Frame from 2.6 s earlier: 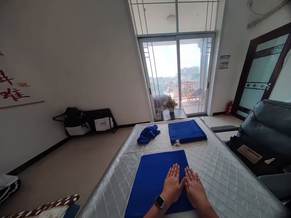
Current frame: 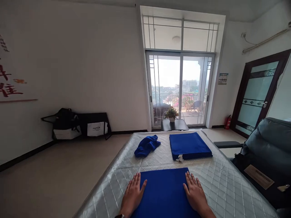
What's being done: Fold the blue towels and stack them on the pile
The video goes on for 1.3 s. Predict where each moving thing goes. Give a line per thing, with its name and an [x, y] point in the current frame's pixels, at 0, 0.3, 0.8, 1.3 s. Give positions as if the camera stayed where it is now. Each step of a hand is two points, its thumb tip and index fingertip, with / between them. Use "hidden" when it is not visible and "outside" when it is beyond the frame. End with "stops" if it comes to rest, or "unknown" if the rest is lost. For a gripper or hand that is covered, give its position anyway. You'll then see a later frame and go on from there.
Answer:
left hand: [146, 184]/[142, 175] [146, 182]/[140, 174] [146, 182]/[140, 174] [153, 182]/[149, 173]
right hand: [185, 186]/[186, 175] [184, 183]/[186, 173] [183, 179]/[184, 169] [183, 178]/[185, 168]

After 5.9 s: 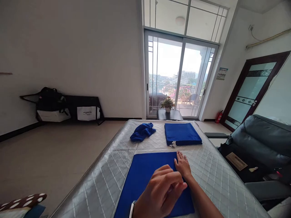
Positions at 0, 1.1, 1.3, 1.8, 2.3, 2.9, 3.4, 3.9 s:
left hand: [180, 183]/[182, 178] [157, 160]/[154, 153] [145, 160]/[142, 154] [145, 159]/[141, 154] [145, 160]/[140, 153] [153, 154]/[144, 150] [179, 172]/[177, 162] [138, 176]/[134, 166]
right hand: [175, 160]/[177, 152] [176, 160]/[177, 152] [176, 160]/[177, 152] [175, 160]/[176, 152] [176, 169]/[178, 160] stops

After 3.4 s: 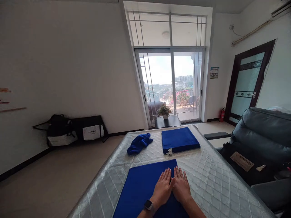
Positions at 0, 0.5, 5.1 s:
left hand: [174, 181]/[173, 171] [132, 192]/[129, 181] unknown

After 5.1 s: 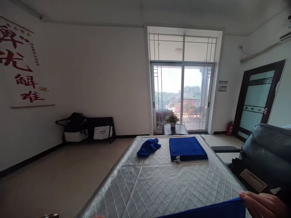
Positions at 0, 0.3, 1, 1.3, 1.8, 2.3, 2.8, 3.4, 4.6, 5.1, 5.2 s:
blue towel: hidden hidden [186, 134] [186, 144] stops
blue towel: [149, 147] [149, 147] [149, 147] [149, 147] [149, 147] [149, 147] [149, 147] [149, 147] hidden [144, 163] [145, 169]

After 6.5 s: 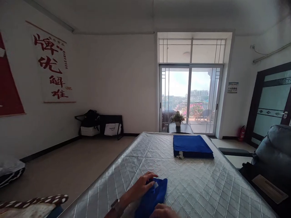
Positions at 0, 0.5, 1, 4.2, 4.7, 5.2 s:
blue towel: [152, 196] [151, 204] [150, 209] hidden hidden [171, 197]
left hand: [156, 183]/[161, 178] [141, 194]/[146, 193] [146, 195]/[152, 191] unknown
right hand: outside outside/[154, 212] [154, 209]/[156, 205] unknown

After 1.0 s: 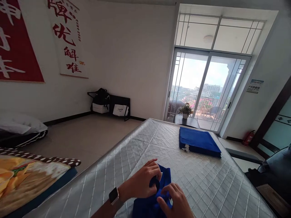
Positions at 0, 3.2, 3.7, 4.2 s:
blue towel: [154, 197] hidden hidden [176, 191]

